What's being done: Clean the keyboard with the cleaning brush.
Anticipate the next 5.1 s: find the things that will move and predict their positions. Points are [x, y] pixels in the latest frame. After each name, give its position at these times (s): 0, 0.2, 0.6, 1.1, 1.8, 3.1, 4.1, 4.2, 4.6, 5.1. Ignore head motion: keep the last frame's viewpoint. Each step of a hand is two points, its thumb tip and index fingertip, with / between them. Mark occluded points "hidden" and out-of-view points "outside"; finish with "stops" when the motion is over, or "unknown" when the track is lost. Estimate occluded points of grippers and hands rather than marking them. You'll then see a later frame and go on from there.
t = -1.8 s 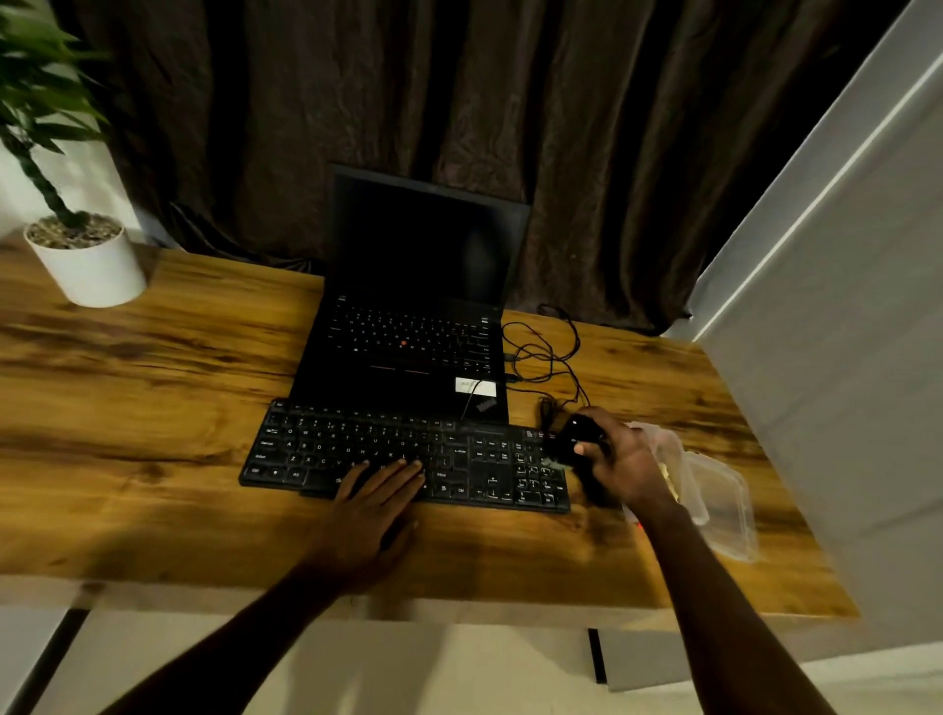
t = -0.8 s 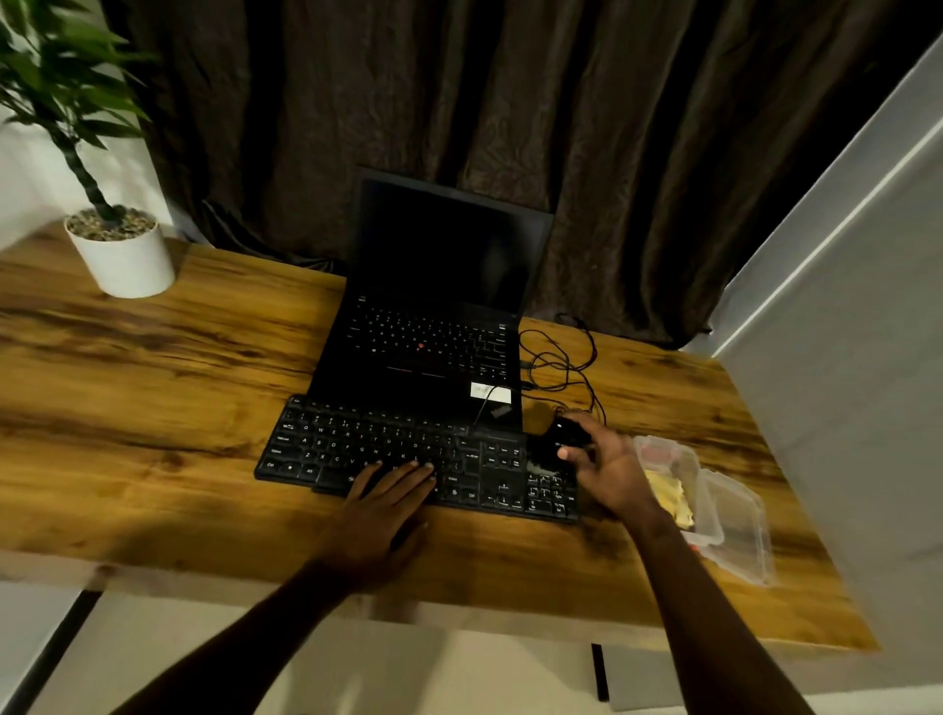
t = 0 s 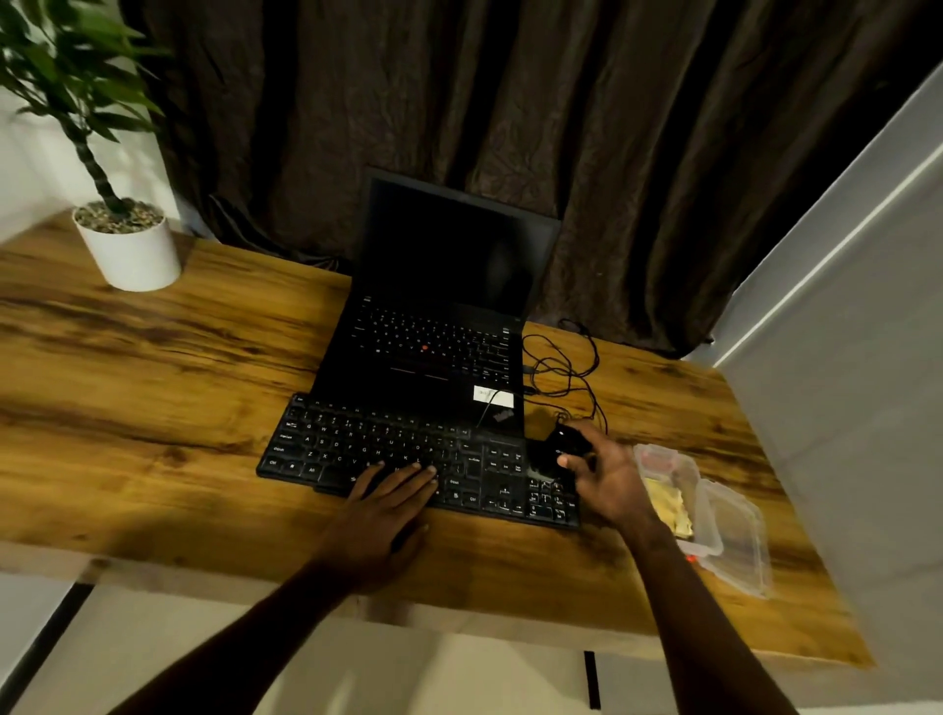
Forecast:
black retractable cleaning brush: [557, 450] [525, 439] [543, 445] [510, 436] [530, 452] [580, 464] [566, 463] [571, 464] [570, 469] [594, 478]
right hand: [564, 460]/[556, 427] [531, 452]/[526, 420] [549, 453]/[543, 423] [516, 447]/[509, 414] [535, 460]/[527, 427] [588, 473]/[586, 442] [572, 473]/[565, 440] [578, 473]/[571, 441] [579, 478]/[571, 446] [601, 486]/[597, 454]

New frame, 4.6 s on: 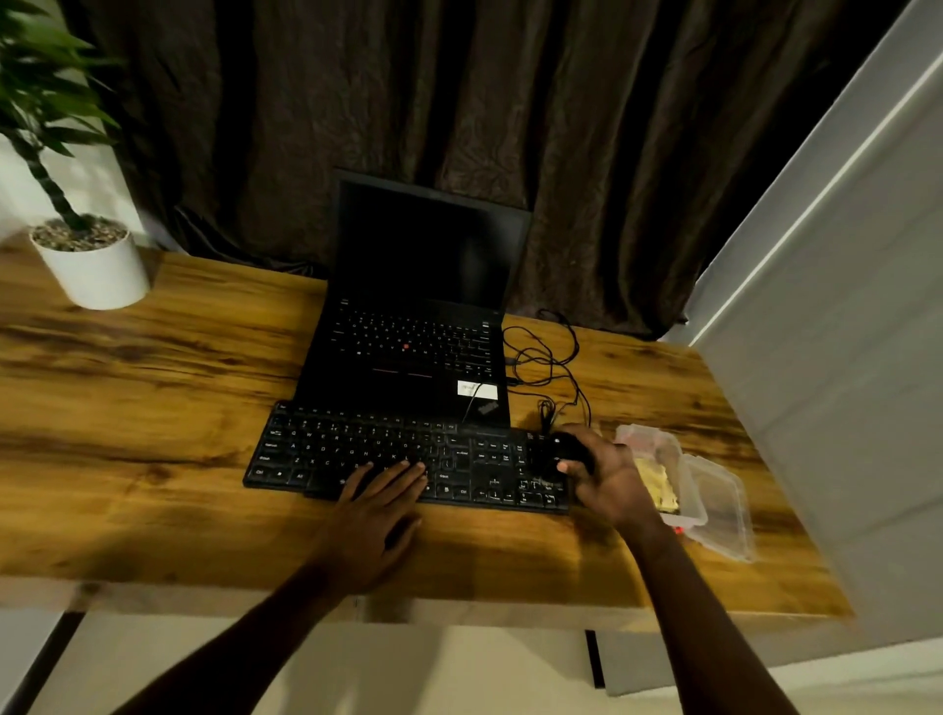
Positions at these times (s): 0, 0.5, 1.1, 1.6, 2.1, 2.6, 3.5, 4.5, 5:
black retractable cleaning brush: [557, 456] [581, 463] [578, 465] [579, 462] [530, 457] [490, 454] [519, 464] [523, 471] [526, 471]
right hand: [566, 464]/[557, 433] [588, 470]/[583, 439] [586, 474]/[579, 444] [589, 472]/[582, 439] [533, 469]/[530, 429] [495, 466]/[488, 429] [524, 474]/[522, 437] [524, 481]/[522, 438] [534, 482]/[529, 442]

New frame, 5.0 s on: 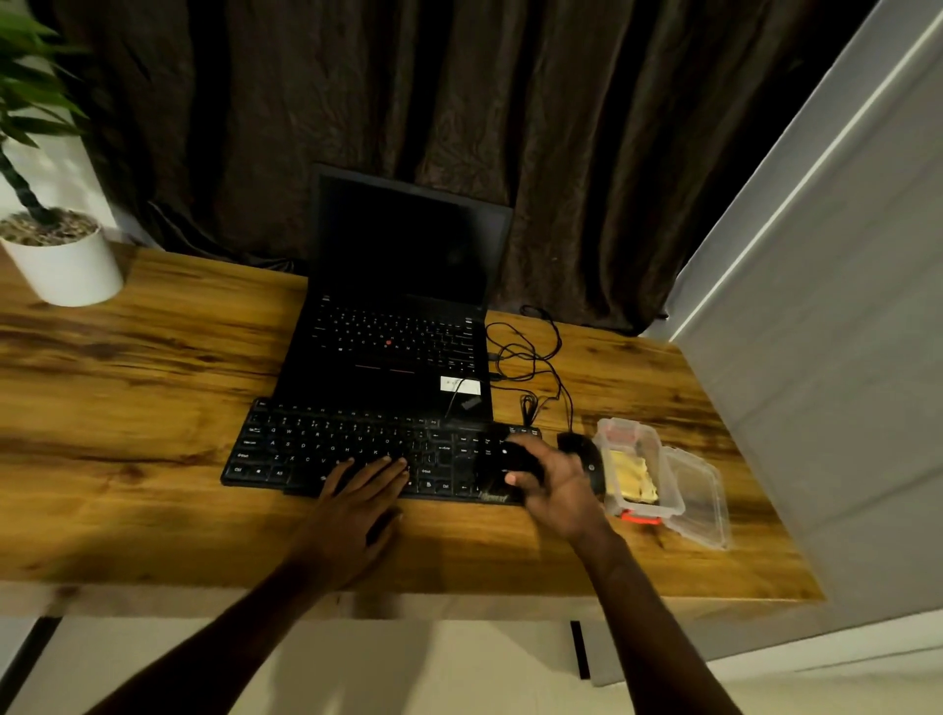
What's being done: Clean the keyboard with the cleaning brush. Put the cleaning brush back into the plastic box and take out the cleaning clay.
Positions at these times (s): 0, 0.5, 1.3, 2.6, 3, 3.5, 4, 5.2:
black retractable cleaning brush: [505, 464] [540, 468] [483, 455] [427, 429] [338, 419] [322, 428] [308, 439] [476, 417]
left hand: [399, 515]/[403, 474] [397, 515]/[403, 473] [399, 515]/[403, 477] [373, 504]/[375, 474] [248, 491]/[253, 459] [226, 487]/[239, 462] [221, 491]/[238, 464] [463, 408]/[469, 415]
right hand: [513, 475]/[509, 436] [543, 478]/[535, 443] [494, 463]/[487, 426] [433, 440]/[421, 404] [347, 430]/[332, 397] [336, 437]/[319, 404] [319, 451]/[304, 411] [482, 420]/[474, 423]

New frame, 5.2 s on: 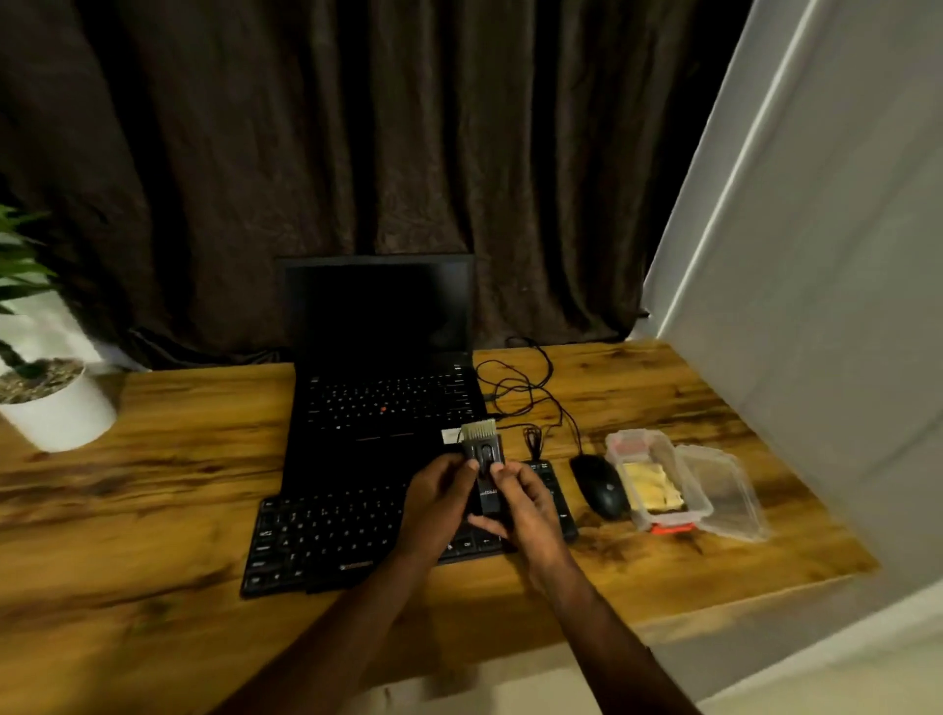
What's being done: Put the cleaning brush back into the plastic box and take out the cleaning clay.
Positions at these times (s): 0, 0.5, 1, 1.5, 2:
black retractable cleaning brush: [486, 469] [557, 488] [569, 508] [608, 551] [619, 554]
left hand: [471, 463]/[480, 468] [543, 483]/[549, 484] [557, 494]/[559, 495] [606, 573]/[607, 544] [612, 579]/[616, 542]
right hand: [493, 471]/[486, 474] [561, 477]/[556, 492] [573, 513]/[568, 503] [613, 545]/[612, 545] [643, 514]/[640, 528]

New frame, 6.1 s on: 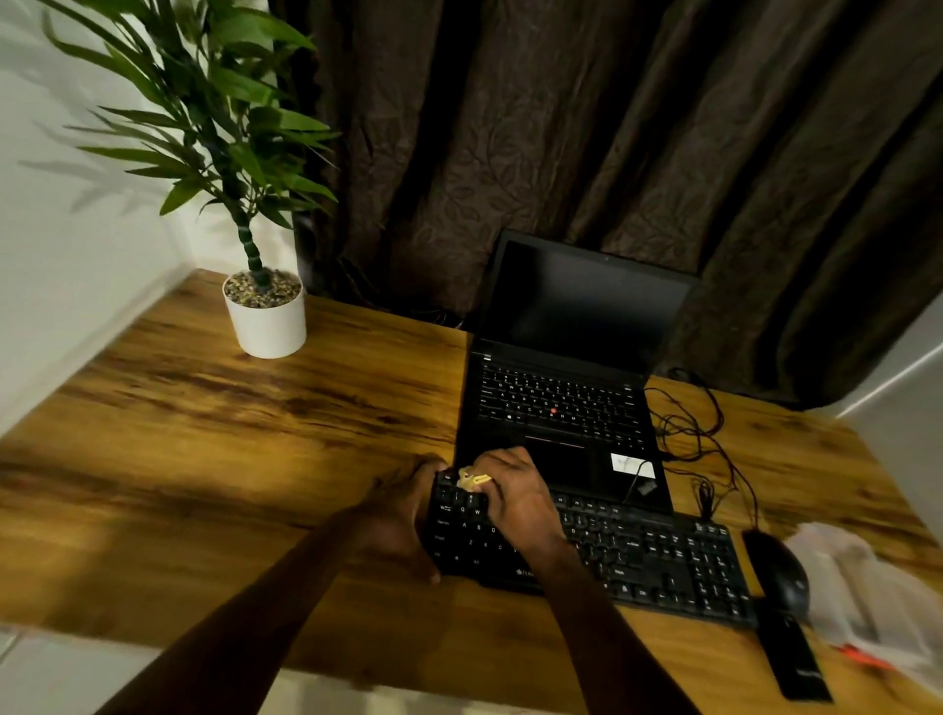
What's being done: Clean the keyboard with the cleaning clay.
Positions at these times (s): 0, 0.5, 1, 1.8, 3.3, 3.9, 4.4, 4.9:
yellow cleaning clay: [473, 479] [479, 484] [488, 487] [526, 496] [588, 506] [604, 506] [620, 507] [607, 509]
right hand: [484, 484]/[470, 473] [492, 487]/[475, 478] [503, 488]/[484, 480] [538, 502]/[517, 490] [601, 526]/[581, 500] [614, 530]/[602, 501] [627, 530]/[616, 501] [619, 528]/[606, 503]

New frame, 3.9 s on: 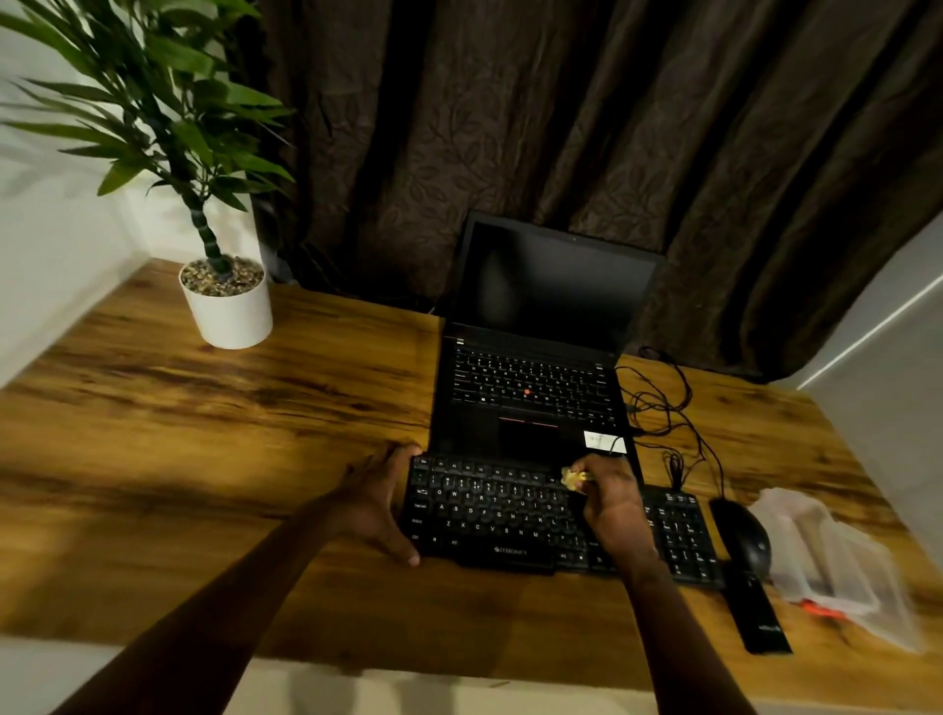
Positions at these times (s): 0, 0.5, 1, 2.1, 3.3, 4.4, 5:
yellow cleaning clay: [575, 479] [590, 480] [578, 482] [572, 488] [568, 493] [545, 491] [528, 487]
left hand: [419, 561]/[421, 441] [423, 567]/[419, 447] [421, 561]/[417, 444] [419, 560]/[422, 443] [416, 565]/[422, 445] [417, 560]/[416, 449] [420, 565]/[416, 462]
right hand: [585, 502]/[572, 475] [597, 501]/[586, 474] [589, 500]/[576, 477] [581, 498]/[563, 479] [581, 501]/[558, 485] [553, 497]/[532, 480] [532, 494]/[516, 478]

